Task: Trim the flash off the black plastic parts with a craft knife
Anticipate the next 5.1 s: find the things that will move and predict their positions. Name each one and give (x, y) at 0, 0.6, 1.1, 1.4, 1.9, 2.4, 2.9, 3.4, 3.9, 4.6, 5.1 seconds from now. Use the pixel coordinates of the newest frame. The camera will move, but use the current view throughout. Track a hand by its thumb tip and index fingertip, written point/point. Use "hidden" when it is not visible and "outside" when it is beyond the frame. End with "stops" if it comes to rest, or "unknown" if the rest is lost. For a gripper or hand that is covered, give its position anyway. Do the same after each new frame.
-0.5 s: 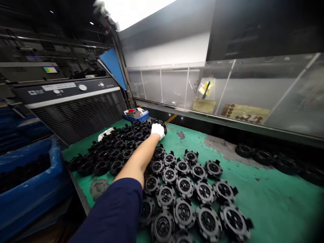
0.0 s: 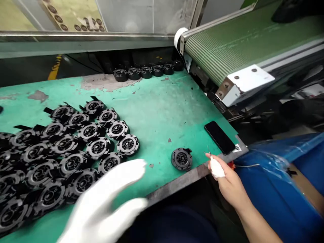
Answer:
craft knife: (211, 157) (197, 167) (196, 141) (192, 153) (183, 161) (197, 131) (175, 174) (184, 151) (174, 178) stops
round black plastic part: (181, 159) (172, 170) (169, 172) (171, 171) (173, 171) (171, 172) (159, 182) (159, 180) (161, 179) stops
left hand: (148, 189)/(144, 162) (176, 179)/(167, 149) (174, 183)/(169, 154) (152, 168)/(152, 150) (182, 174)/(167, 155) (171, 178)/(166, 155) (174, 186)/(153, 163) (168, 194)/(159, 161) (179, 188)/(157, 162) (181, 191)/(161, 162) (181, 190)/(161, 162)
right hand: (212, 167)/(206, 156) (208, 173)/(196, 164) (206, 149)/(196, 142) (206, 159)/(193, 153) (195, 161)/(183, 156) (206, 135)/(197, 130) (190, 175)/(176, 172) (202, 159)/(187, 150) (190, 182)/(176, 171) (192, 182)/(178, 172) (192, 184)/(179, 172)

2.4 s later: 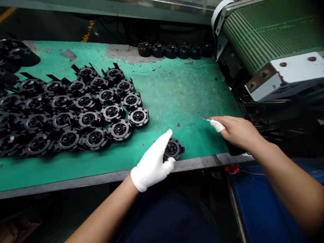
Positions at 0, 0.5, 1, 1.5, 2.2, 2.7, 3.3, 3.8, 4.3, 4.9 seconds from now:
craft knife: (209, 120) (175, 153) (190, 135) (173, 157) (174, 156) (175, 156) (179, 153) (172, 153) (168, 156) (169, 150)
round black plastic part: (173, 149) (159, 154) (160, 152) (162, 152) (162, 152) (163, 153) (160, 154) (158, 154) stops
left hand: (171, 156)/(171, 132) (172, 163)/(157, 136) (165, 167)/(164, 134) (177, 165)/(161, 137) (178, 168)/(165, 138) (178, 167)/(165, 138) (170, 172)/(169, 139) (170, 170)/(159, 136) (169, 166)/(158, 137) (171, 168)/(158, 138)
right hand: (218, 126)/(209, 120) (191, 158)/(177, 152) (207, 147)/(194, 135) (188, 164)/(177, 152) (190, 165)/(179, 153) (190, 167)/(180, 153) (190, 161)/(181, 153) (184, 159)/(175, 151) (181, 162)/(171, 153) (179, 158)/(172, 150)

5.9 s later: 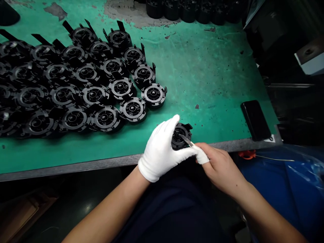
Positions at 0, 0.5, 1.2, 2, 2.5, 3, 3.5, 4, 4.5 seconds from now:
craft knife: (189, 142) (187, 145) (192, 142) (196, 136) (195, 141) (193, 138) (196, 137) (199, 143) (197, 137)
left hand: (198, 153)/(180, 117) (197, 155)/(181, 118) (198, 155)/(181, 118) (198, 154)/(182, 118) (198, 154)/(181, 120) (198, 155)/(172, 126) (197, 153)/(178, 117) (199, 151)/(182, 123) (194, 147)/(179, 133)
right hand: (201, 155)/(192, 152) (197, 157)/(188, 154) (213, 152)/(197, 144) (217, 145)/(197, 134) (209, 155)/(195, 143) (200, 147)/(192, 133) (216, 150)/(200, 134) (215, 157)/(199, 142) (203, 152)/(192, 138)

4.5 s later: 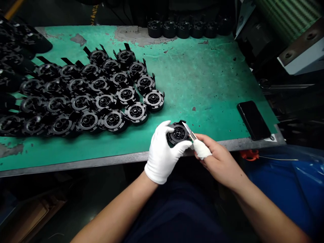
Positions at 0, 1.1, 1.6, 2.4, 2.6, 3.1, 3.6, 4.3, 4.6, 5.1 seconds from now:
craft knife: (191, 134) (193, 147) (188, 143) (189, 135) (191, 131) (197, 145) (201, 138) (189, 130) (194, 137) (190, 141)
round black plastic part: (178, 134) (179, 134) (178, 134) (179, 134) (180, 133) (178, 134) (180, 135) (175, 128) (178, 133) (179, 133)
left hand: (189, 144)/(175, 131) (192, 147)/(175, 121) (192, 144)/(176, 123) (189, 142)/(179, 124) (191, 142)/(180, 125) (195, 144)/(178, 129) (193, 143)/(180, 126) (181, 142)/(176, 113) (194, 145)/(178, 123) (195, 145)/(179, 124)
right hand: (197, 148)/(188, 136) (208, 155)/(193, 146) (202, 152)/(191, 143) (201, 141)/(194, 133) (201, 138)/(194, 130) (206, 151)/(197, 143) (212, 146)/(203, 139) (206, 133)/(195, 128) (209, 145)/(197, 138) (208, 150)/(193, 141)

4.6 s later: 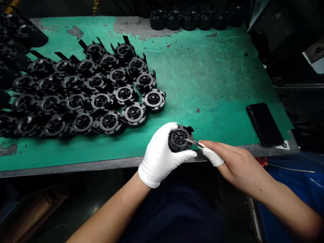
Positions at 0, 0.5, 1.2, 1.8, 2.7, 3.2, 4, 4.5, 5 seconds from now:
craft knife: (197, 144) (193, 147) (192, 147) (215, 139) (194, 138) (191, 138) (189, 148) stops
round black plastic part: (180, 139) (181, 140) (181, 139) (173, 133) (180, 140) (182, 141) (177, 138) stops
left hand: (197, 154)/(181, 128) (198, 154)/(182, 129) (199, 156)/(181, 127) (172, 134)/(166, 112) (185, 146)/(179, 120) (188, 146)/(178, 122) (187, 150)/(175, 117) (188, 152)/(178, 117) (188, 152)/(178, 121)
right hand: (214, 154)/(201, 144) (213, 159)/(196, 148) (212, 161)/(194, 148) (236, 155)/(214, 142) (209, 144)/(196, 135) (205, 145)/(196, 135) (208, 158)/(189, 146) (208, 157)/(188, 147) (210, 153)/(190, 148)

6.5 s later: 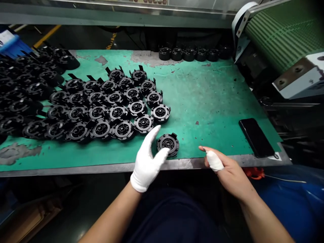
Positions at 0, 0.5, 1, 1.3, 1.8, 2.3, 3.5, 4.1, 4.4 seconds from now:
craft knife: (206, 151) (186, 148) (191, 139) (186, 148) (201, 172) (200, 177) (202, 177) (185, 166) (179, 173)
round black plastic part: (168, 145) (170, 143) (170, 143) (170, 143) (183, 171) (184, 166) (185, 166) (179, 175) (170, 171)
left hand: (168, 148)/(157, 127) (182, 151)/(166, 127) (182, 152)/(166, 128) (181, 151)/(167, 128) (176, 149)/(178, 141) (188, 168)/(181, 156) (187, 169)/(181, 157) (184, 185)/(178, 155) (172, 174)/(171, 155)
right hand: (207, 159)/(199, 150) (201, 152)/(188, 145) (200, 145)/(192, 138) (200, 151)/(187, 144) (187, 185)/(184, 158) (206, 183)/(191, 176) (192, 178)/(188, 165) (181, 176)/(172, 172) (185, 178)/(176, 183)

